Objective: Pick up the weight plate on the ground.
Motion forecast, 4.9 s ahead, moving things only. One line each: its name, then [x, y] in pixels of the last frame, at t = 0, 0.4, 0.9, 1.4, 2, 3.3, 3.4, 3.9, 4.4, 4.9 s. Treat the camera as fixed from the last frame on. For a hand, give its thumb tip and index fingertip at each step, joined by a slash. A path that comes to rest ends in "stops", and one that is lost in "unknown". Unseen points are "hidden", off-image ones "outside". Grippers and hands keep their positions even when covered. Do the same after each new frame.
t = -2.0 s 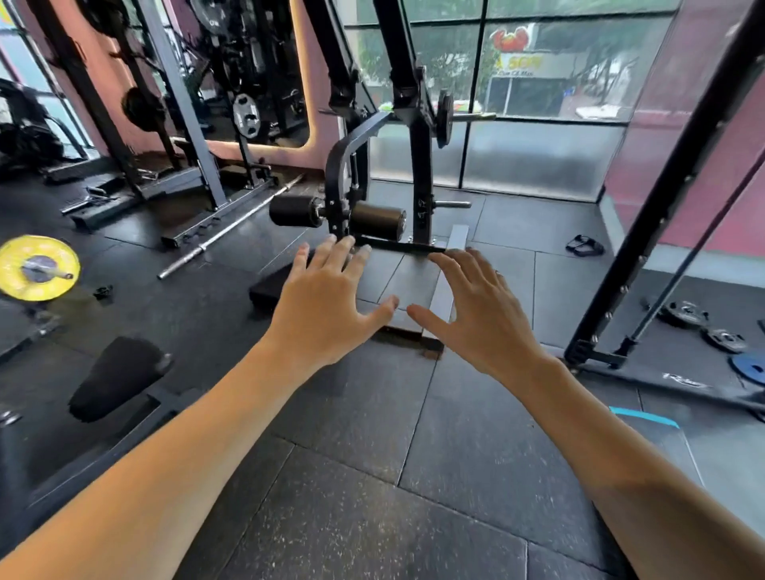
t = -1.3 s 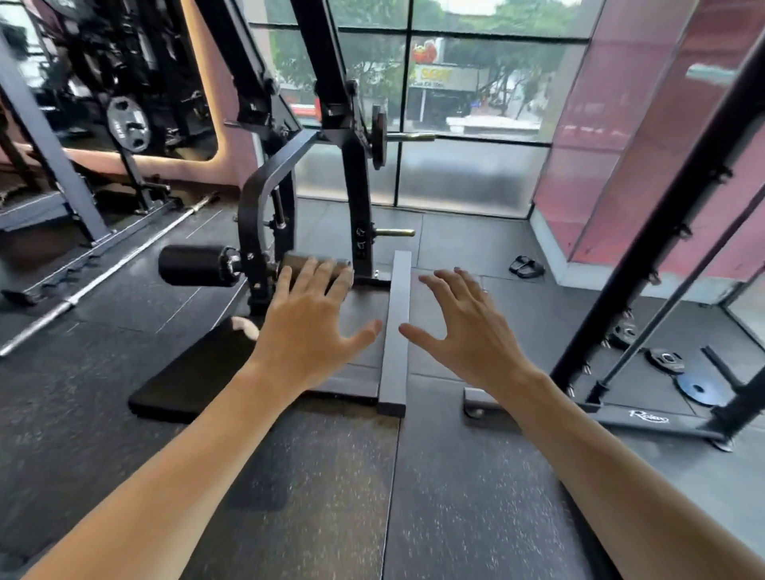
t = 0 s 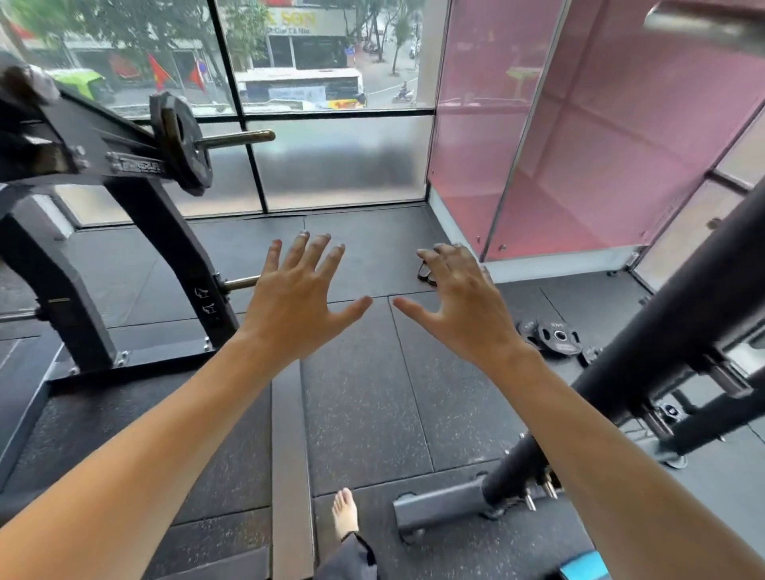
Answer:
black 5 kg weight plate: [558, 337] [558, 337] [558, 337] [558, 337] [558, 337] [558, 337] [558, 337] [560, 340] [566, 325] [667, 244]
left hand: [369, 293]/[337, 242] [357, 201]/[341, 173] [401, 143]/[394, 124] [483, 121]/[480, 107] [553, 139]/[560, 134] [573, 312]/[575, 311] [570, 320]/[575, 319] [558, 337]/[584, 339] [567, 325]/[581, 317] [668, 246]/[679, 233]
right hand: [399, 294]/[423, 250] [378, 196]/[400, 175] [410, 150]/[430, 138] [486, 124]/[508, 122] [567, 143]/[593, 149] [573, 321]/[585, 338] [568, 329]/[578, 347] [558, 340]/[563, 359] [569, 325]/[593, 339] [668, 249]/[710, 241]

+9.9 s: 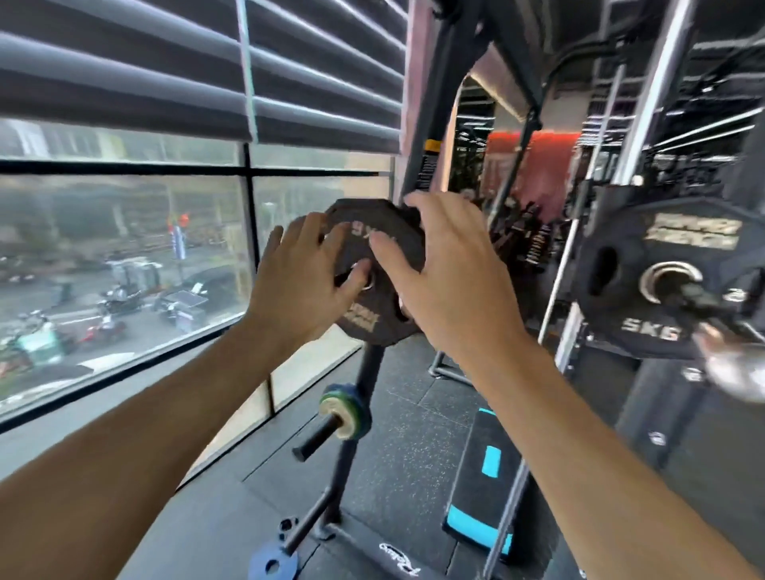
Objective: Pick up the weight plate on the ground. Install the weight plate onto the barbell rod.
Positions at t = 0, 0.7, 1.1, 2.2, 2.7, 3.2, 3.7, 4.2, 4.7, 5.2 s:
black 5 kg weight plate: hidden outside outside outside outside outside [36, 560] hidden hidden hidden
left hand: [362, 261]/[341, 231] [141, 513]/[118, 515] outside outside outside outside [52, 531]/outside [24, 386]/outside [464, 218]/[204, 49] outside
right hand: [378, 229]/[406, 198] [149, 505]/[170, 478] outside outside outside outside [88, 512]/[130, 413] [81, 369]/[156, 192] [504, 215]/outside outside

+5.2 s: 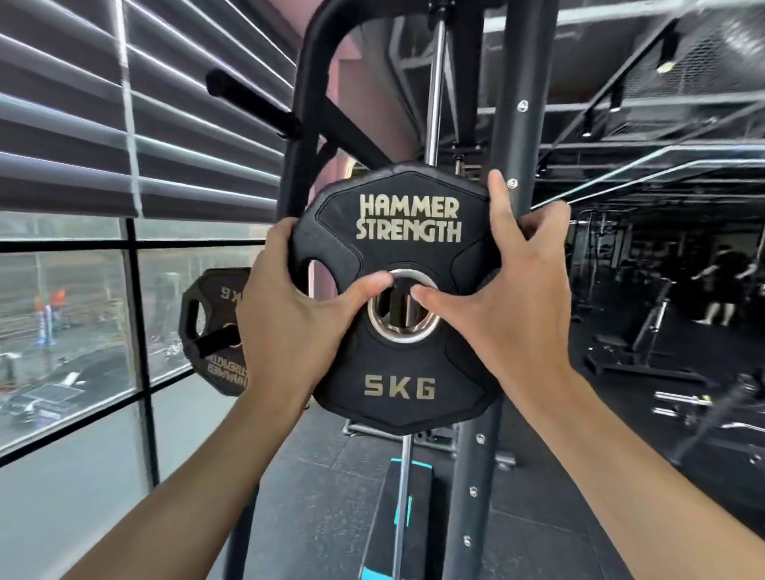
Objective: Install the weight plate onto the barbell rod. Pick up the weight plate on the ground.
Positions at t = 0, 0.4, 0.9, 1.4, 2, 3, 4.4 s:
black 5 kg weight plate: [403, 304] [432, 331] [429, 358] [431, 339] [441, 318] [443, 311] hidden
left hand: [390, 273]/[319, 224] [419, 297]/[364, 262] [414, 327]/[374, 293] [419, 325]/[384, 300] [432, 312]/[413, 278] [308, 341]/[280, 311] outside
right hand: [414, 292]/[499, 174] [442, 326]/[515, 232] [447, 351]/[512, 275] [456, 335]/[488, 277] [466, 322]/[498, 279] [333, 297]/[352, 255] outside/[6, 522]

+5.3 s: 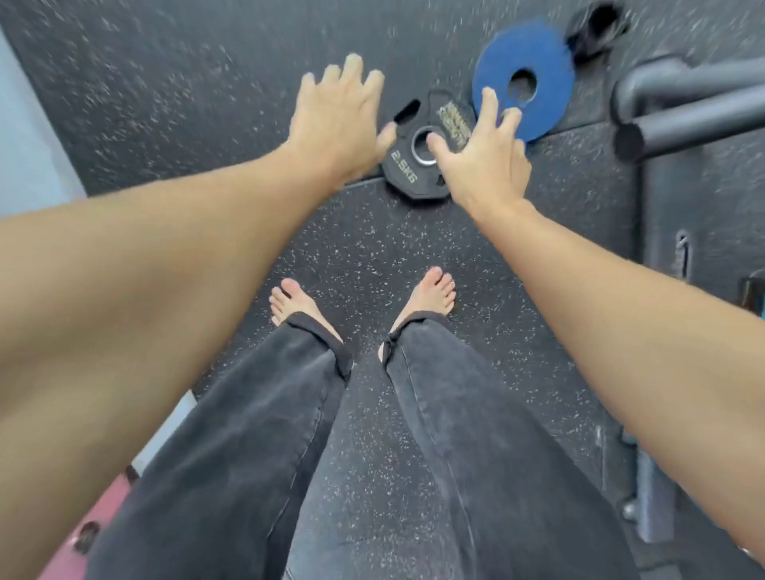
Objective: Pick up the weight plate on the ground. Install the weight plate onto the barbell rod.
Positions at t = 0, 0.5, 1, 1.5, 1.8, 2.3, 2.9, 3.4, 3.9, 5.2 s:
black 2.5 kg weight plate: [428, 146] [432, 139] [412, 137] hidden hidden hidden hidden hidden hidden hidden
left hand: [389, 125]/[360, 93] [424, 141]/[402, 85] [396, 125]/[372, 82] unknown
right hand: [433, 138]/[490, 97] [431, 144]/[491, 139] [427, 133]/[471, 116] unknown

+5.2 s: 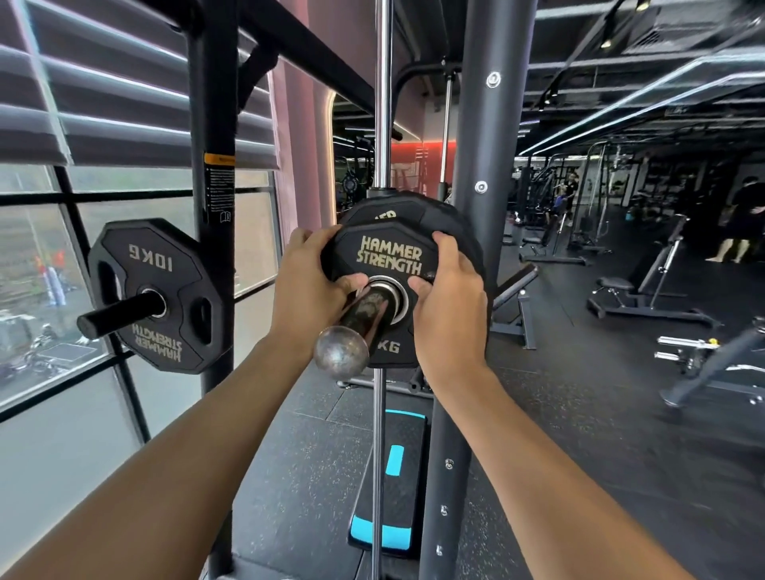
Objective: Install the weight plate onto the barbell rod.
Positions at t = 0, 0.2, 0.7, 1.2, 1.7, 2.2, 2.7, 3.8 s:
black 5 kg weight plate: [412, 199] [412, 199] [412, 199] [460, 262] [441, 244] [438, 244] [479, 276] [479, 276]
black 5 kg weight plate: [400, 214] [400, 214] [406, 224] [449, 253] [470, 257] [472, 260] [458, 264] [397, 225]
left hand: [361, 280]/[342, 231] [363, 258]/[349, 239] [399, 188]/[392, 203] [434, 198]/[422, 204] [465, 226]/[422, 212] [471, 234]/[420, 220] [427, 211]/[403, 195] [349, 237]/[383, 181]
right hand: [428, 282]/[436, 231] [416, 265]/[431, 222] [431, 201]/[436, 199] [451, 200]/[447, 196] [421, 221]/[421, 190] [429, 224]/[435, 194] [432, 189]/[418, 185] [444, 232]/[419, 191]

